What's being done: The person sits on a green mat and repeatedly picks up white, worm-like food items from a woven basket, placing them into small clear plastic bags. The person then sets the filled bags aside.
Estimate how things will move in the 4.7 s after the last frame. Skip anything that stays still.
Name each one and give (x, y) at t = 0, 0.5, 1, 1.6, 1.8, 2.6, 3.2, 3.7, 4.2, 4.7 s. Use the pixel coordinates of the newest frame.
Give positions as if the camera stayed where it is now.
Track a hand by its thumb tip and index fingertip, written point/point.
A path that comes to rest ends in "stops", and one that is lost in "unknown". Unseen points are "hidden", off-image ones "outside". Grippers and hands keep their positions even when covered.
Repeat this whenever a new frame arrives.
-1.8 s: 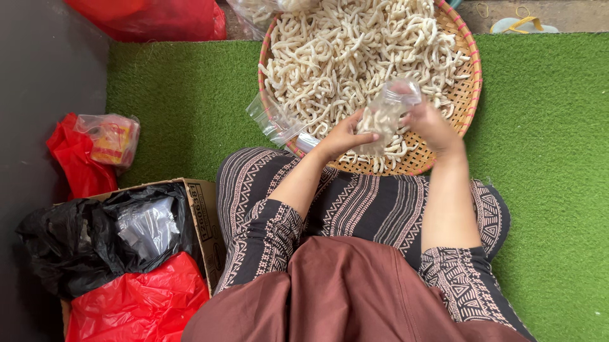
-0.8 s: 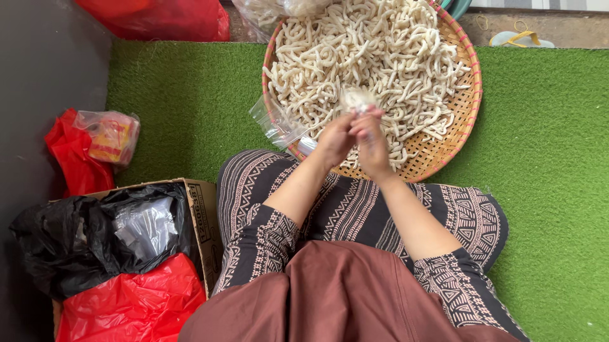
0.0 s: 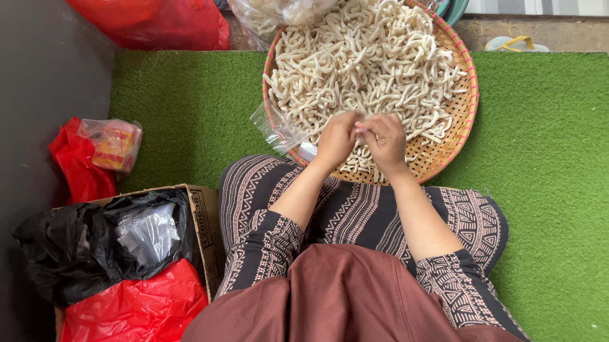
small clear plastic bag: (360, 135) (369, 141) (360, 137) (368, 126) (370, 127) (366, 131) (374, 142) (409, 11) hidden hidden
small clear plastic bag: (278, 127) (278, 127) (278, 127) (278, 127) (278, 127) (278, 127) (278, 127) (278, 127) (278, 127) (286, 116)
left hand: (357, 124)/(361, 112) (369, 135)/(373, 115) (359, 118)/(355, 94) (369, 121)/(361, 102) (367, 120)/(363, 105) (364, 120)/(361, 119) (348, 98)/(347, 98) (337, 91)/(337, 89) (334, 85)/(334, 82) (270, 88)/(254, 79)
right hand: (359, 129)/(360, 129) (370, 119)/(371, 120) (363, 122)/(359, 113) (374, 119)/(371, 114) (371, 119)/(377, 113) (367, 131)/(360, 111) (384, 130)/(387, 129) outside (371, 81)/(377, 67) (372, 136)/(373, 122)

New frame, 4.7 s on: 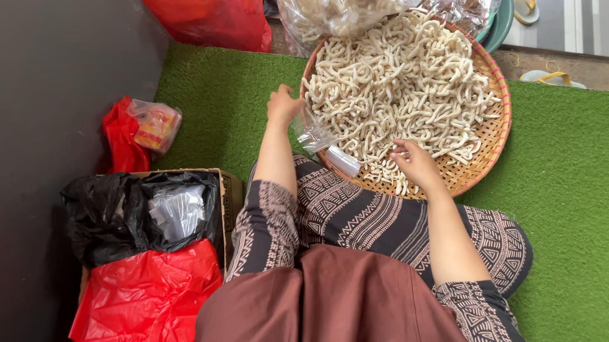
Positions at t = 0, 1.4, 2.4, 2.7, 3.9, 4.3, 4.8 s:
small clear plastic bag: (311, 128) (397, 140) (403, 141) (393, 144) (384, 130) (387, 145) (383, 139)
white worm-like snack sticks: hidden hidden hidden hidden (404, 127) (396, 144) hidden
left hand: (301, 100)/(286, 90) (401, 163)/(393, 157) (398, 146)/(393, 126) (386, 141)/(391, 129) (377, 124)/(384, 122) (387, 132)/(396, 135) (372, 124)/(381, 125)
right hand: (393, 156)/(395, 142) (399, 152)/(402, 158) (401, 149)/(416, 125) (403, 155)/(415, 127) (414, 138)/(419, 134) (391, 143)/(391, 143) (397, 168)/(412, 167)

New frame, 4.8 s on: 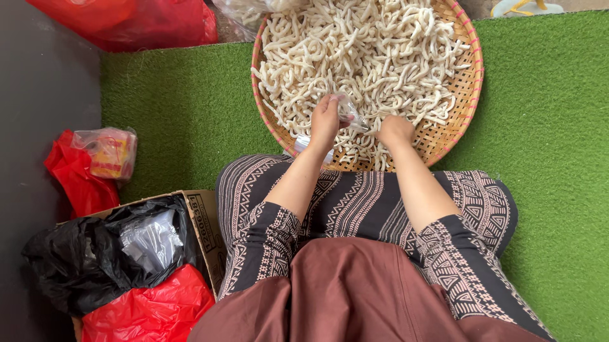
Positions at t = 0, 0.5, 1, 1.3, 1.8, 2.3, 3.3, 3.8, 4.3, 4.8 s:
white worm-like snack sticks: (374, 128) (367, 101) hidden hidden hidden hidden hidden hidden hidden hidden
white worm-like snack sticks: hidden hidden hidden (397, 106) (376, 88) hidden hidden hidden hidden hidden
white worm-like snack sticks: hidden hidden hidden hidden hidden hidden (389, 112) (385, 95) (366, 98) (352, 111)
right hand: (374, 136)/(389, 132) (372, 108)/(367, 99) (363, 110)/(356, 103) (391, 115)/(400, 100) (384, 99)/(385, 92) (358, 119)/(354, 115) (393, 108)/(390, 101) (392, 92)/(390, 85) (372, 96)/(373, 89) (355, 112)/(354, 107)

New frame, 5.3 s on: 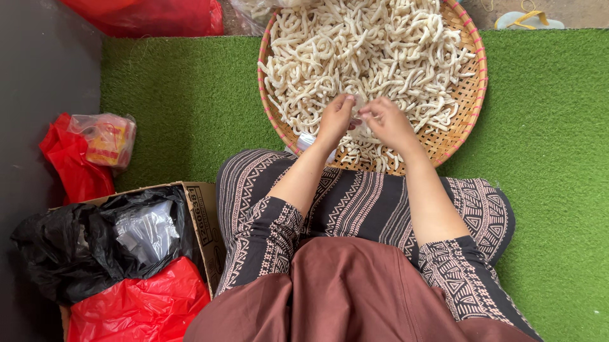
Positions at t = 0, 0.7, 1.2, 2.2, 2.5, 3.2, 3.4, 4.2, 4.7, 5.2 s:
white worm-like snack sticks: hidden (378, 121) (379, 104) (382, 98) (360, 112) hidden hidden hidden hidden hidden
white worm-like snack sticks: hidden hidden hidden hidden hidden hidden hidden (402, 88) (375, 97) hidden
right hand: (364, 116)/(363, 114) (376, 128)/(375, 123) (381, 101)/(375, 98) (372, 99)/(372, 86) (357, 113)/(357, 101) (385, 117)/(387, 106) (385, 137)/(381, 117) (404, 86)/(401, 81) (371, 101)/(370, 92) (378, 105)/(378, 100)

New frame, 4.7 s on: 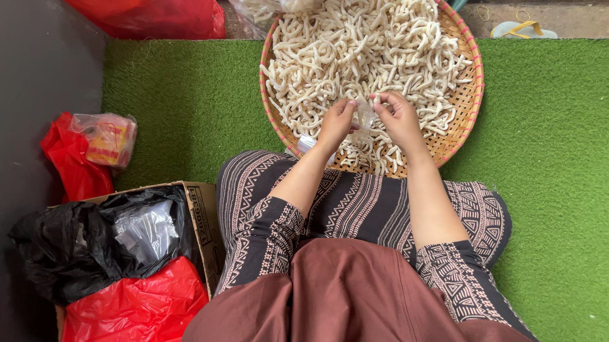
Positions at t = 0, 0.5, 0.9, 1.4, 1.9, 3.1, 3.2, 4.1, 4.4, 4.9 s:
small clear plastic bag: (362, 118) (358, 113) (352, 108) (355, 109) (355, 117) (358, 117) (358, 116) (362, 116) (370, 111) (405, 113)
left hand: (352, 103)/(358, 104) (345, 96)/(353, 98) (337, 92)/(348, 94) (341, 93)/(350, 93) (347, 96)/(356, 96) (351, 98)/(359, 99) (351, 99)/(359, 99) (354, 102)/(363, 102) (360, 102)/(353, 87) (380, 121)/(379, 116)
right hand: (371, 105)/(370, 96) (377, 109)/(378, 105) (385, 131)/(386, 129) (379, 98)/(377, 94) (369, 112)/(366, 111) (368, 114)/(361, 112) (364, 121)/(361, 118) (366, 133)/(365, 125) (381, 112)/(380, 110) (427, 109)/(427, 107)

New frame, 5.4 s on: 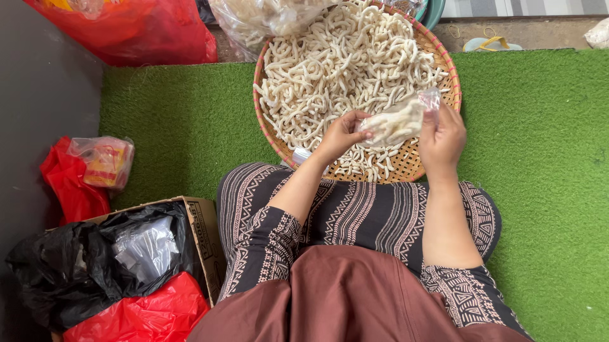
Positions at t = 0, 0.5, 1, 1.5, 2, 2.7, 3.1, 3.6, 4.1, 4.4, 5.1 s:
small clear plastic bag: (398, 122) (386, 132) (390, 126) (377, 147) (390, 137) (329, 74) (376, 108) (363, 135) (366, 141) (357, 148) (358, 138)
left hand: (374, 135)/(375, 117) (379, 158)/(377, 127) (379, 155)/(382, 136) (382, 159)/(383, 140) (374, 143)/(364, 137) (345, 113)/(357, 98) (342, 119)/(353, 101) (361, 125)/(361, 112) (366, 132)/(367, 109) (360, 127)/(353, 103) (354, 125)/(356, 105)
right hand: (429, 108)/(425, 99) (398, 115)/(394, 114) (435, 95)/(421, 99) (378, 125)/(372, 120) (424, 101)/(421, 95) (340, 142)/(340, 142) (353, 134)/(350, 132) (362, 122)/(364, 124) (367, 120)/(363, 121) (363, 122)/(356, 121) (358, 126)/(356, 117)

